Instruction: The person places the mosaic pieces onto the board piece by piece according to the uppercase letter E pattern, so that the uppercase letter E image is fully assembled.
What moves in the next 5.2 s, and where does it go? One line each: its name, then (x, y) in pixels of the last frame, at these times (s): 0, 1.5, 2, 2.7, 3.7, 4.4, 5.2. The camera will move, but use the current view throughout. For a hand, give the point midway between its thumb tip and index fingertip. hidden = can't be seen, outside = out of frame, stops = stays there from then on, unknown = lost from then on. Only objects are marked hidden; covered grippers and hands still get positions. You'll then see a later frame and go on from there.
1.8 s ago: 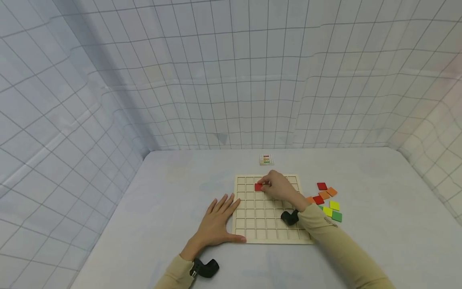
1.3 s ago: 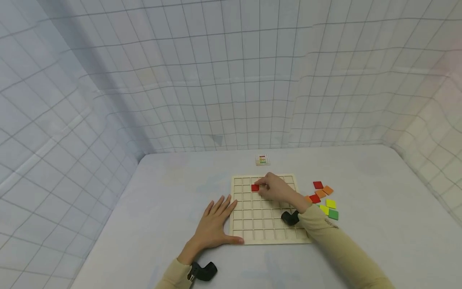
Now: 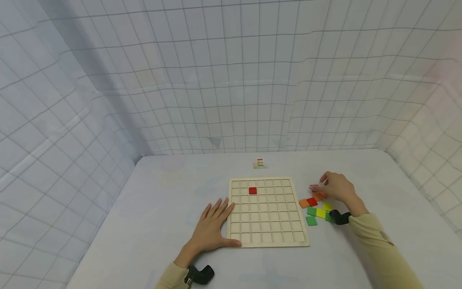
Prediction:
red square tile: (314, 187) (310, 186) (307, 186) (293, 184) (264, 190) stops
right hand: (309, 187) (303, 189) (299, 188) (285, 183) (257, 189) stops

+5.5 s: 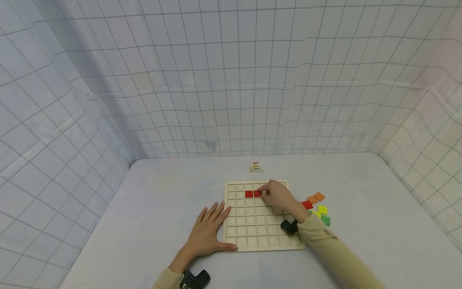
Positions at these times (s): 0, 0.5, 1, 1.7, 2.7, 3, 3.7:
red square tile: (308, 205) (308, 205) (308, 205) (307, 204) (302, 195) stops
right hand: (252, 194) (260, 197) (289, 197) (297, 204) (293, 196) stops

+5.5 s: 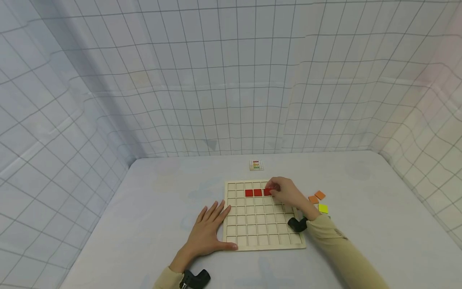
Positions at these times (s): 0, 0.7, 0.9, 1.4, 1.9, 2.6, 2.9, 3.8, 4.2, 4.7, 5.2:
yellow square tile: (323, 209) (323, 209) (323, 209) (323, 209) hidden hidden hidden (324, 206) (326, 207) (300, 201) (261, 204)
right hand: (261, 191) (261, 190) (261, 190) (262, 191) (284, 192) (314, 205) (315, 207) (314, 207) (316, 208) (289, 201) (255, 203)

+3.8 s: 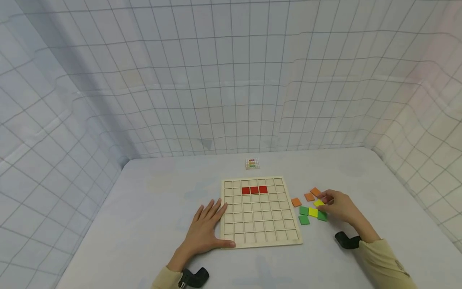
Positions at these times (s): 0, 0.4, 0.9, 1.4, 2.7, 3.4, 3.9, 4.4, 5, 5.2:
yellow square tile: (319, 203) (322, 204) (296, 198) (258, 202) (246, 198) stops
right hand: (310, 204) (312, 205) (285, 199) (251, 201) (241, 196) (244, 201) (267, 202) (286, 203) stops

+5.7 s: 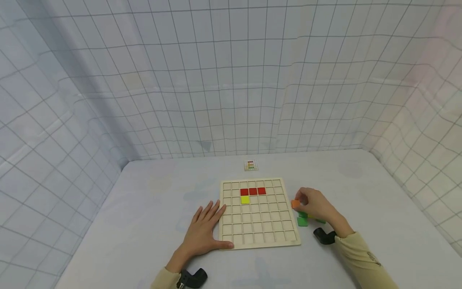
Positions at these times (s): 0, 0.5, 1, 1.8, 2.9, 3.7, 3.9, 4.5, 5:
orange square tile: (296, 205) (295, 203) (272, 206) (246, 207) stops
right hand: (288, 205) (287, 202) (263, 205) (240, 206) (240, 207) (240, 207) (240, 208) (261, 204) (296, 198)

